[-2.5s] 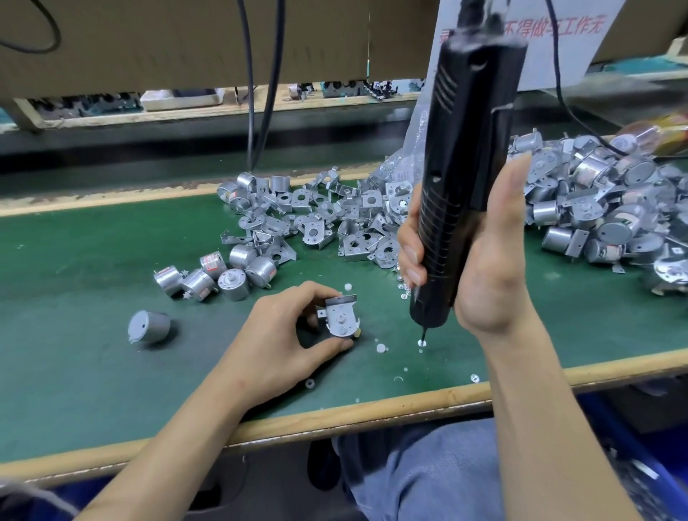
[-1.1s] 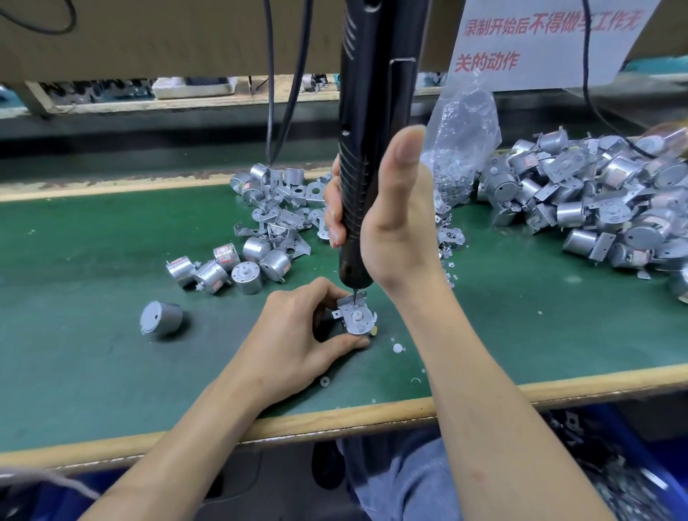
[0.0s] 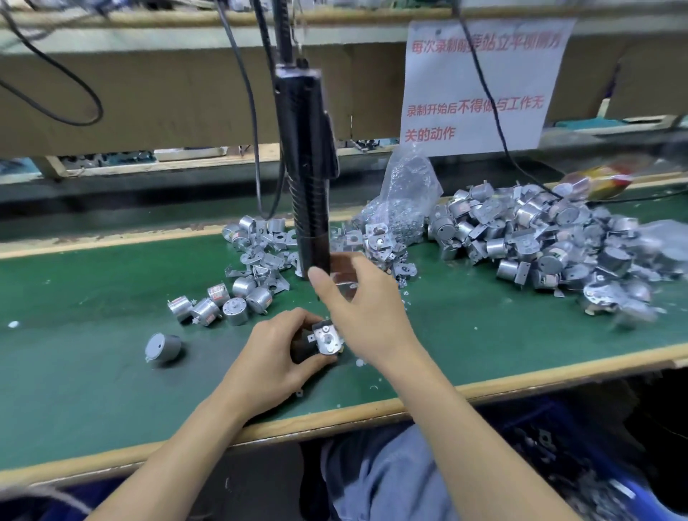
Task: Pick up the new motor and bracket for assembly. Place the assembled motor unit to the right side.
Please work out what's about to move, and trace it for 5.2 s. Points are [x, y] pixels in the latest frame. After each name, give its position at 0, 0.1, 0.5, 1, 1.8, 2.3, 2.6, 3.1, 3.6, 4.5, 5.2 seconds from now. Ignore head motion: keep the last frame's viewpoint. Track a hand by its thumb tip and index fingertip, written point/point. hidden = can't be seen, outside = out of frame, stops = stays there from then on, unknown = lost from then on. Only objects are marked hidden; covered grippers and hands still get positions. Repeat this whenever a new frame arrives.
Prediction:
black electric screwdriver: [306, 172] [365, 127] [365, 127] [365, 127] [364, 176] [404, 221] [403, 219] [405, 216] [406, 217] [402, 222] [416, 221]
silver motor with attached bracket: [326, 339] [325, 337] [440, 313] [571, 293] stops
silver cylindrical motor: [162, 348] [162, 348] [162, 348] [162, 348] [224, 349] [318, 344] [325, 344] stops
left hand: [338, 355]/[324, 327] [336, 349]/[328, 320] [396, 339]/[385, 292] [318, 330]/[314, 310] [237, 354]/[236, 335] [340, 355]/[314, 345] [333, 358]/[329, 325] [335, 356]/[329, 324] [332, 358]/[329, 329] [329, 359]/[331, 333] [331, 297]/[328, 281]
right hand: [313, 269]/[319, 265] [322, 305]/[332, 293] [448, 300]/[433, 309] [490, 281]/[457, 287] [327, 184]/[342, 202] [421, 190]/[381, 236] [428, 189]/[381, 236] [434, 183]/[383, 229] [435, 183]/[387, 227] [430, 191]/[383, 235] [447, 195]/[391, 237]

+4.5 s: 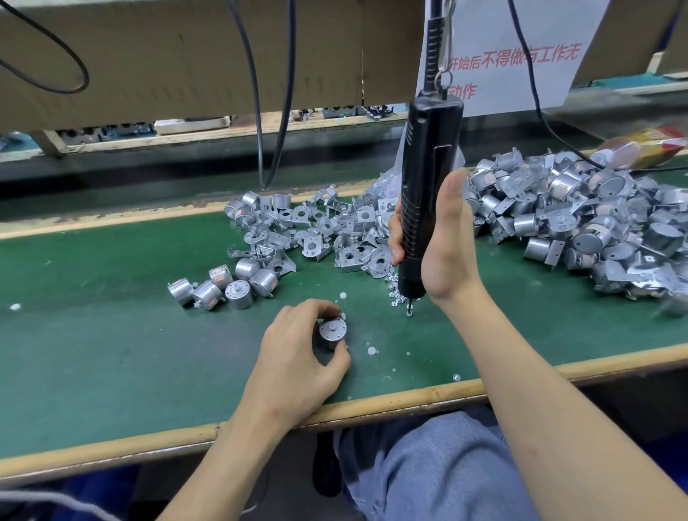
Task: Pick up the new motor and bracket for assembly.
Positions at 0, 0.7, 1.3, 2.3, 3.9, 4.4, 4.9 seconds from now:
black electric screwdriver: [426, 196] [444, 194] [447, 191] [428, 195] hidden hidden [289, 196]
metal mounting bracket: hidden hidden [350, 260] [296, 315] [337, 322] [336, 323] [335, 327]
left hand: [338, 347]/[339, 319] [339, 281]/[336, 263] [355, 265]/[345, 242] [322, 323]/[298, 315] [340, 341]/[344, 296] [340, 341]/[344, 306] [339, 341]/[340, 319]
right hand: [458, 157]/[397, 212] [478, 162]/[407, 214] [468, 162]/[409, 220] [454, 165]/[406, 227] unknown

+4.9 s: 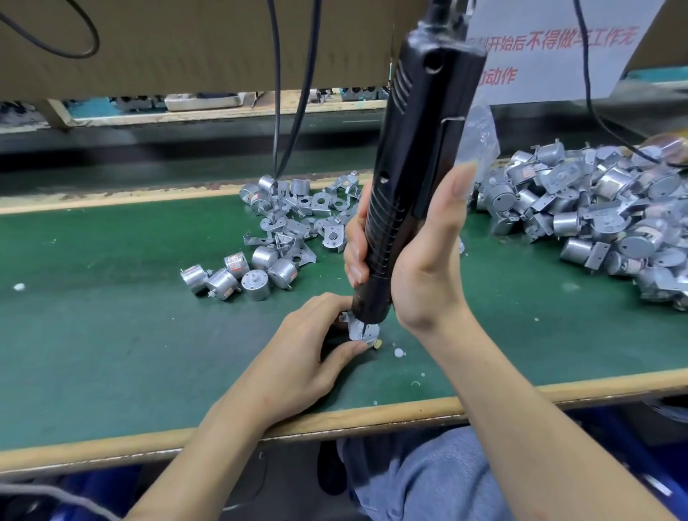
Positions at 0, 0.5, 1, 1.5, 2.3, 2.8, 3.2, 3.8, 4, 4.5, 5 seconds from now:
black electric screwdriver: [409, 175] [361, 192] [376, 182] [492, 187] [495, 182] [499, 182] [496, 181] [472, 151] [442, 155] [415, 161] [403, 163]
left hand: [365, 341]/[367, 318] [375, 347]/[361, 332] [374, 346]/[367, 321] [372, 345]/[362, 309] [369, 348]/[362, 311] [369, 348]/[362, 311] [369, 348]/[361, 309] [373, 361]/[369, 316] [374, 360]/[372, 316] [374, 362]/[367, 316] [374, 359]/[366, 315]
right hand: [452, 160]/[356, 235] [377, 178]/[333, 256] [426, 150]/[329, 225] [555, 152]/[447, 200] [560, 152]/[449, 216] [563, 153]/[450, 211] [560, 151]/[449, 210] [547, 129]/[412, 200] [514, 134]/[381, 202] [469, 142]/[359, 210] [445, 148]/[353, 211]

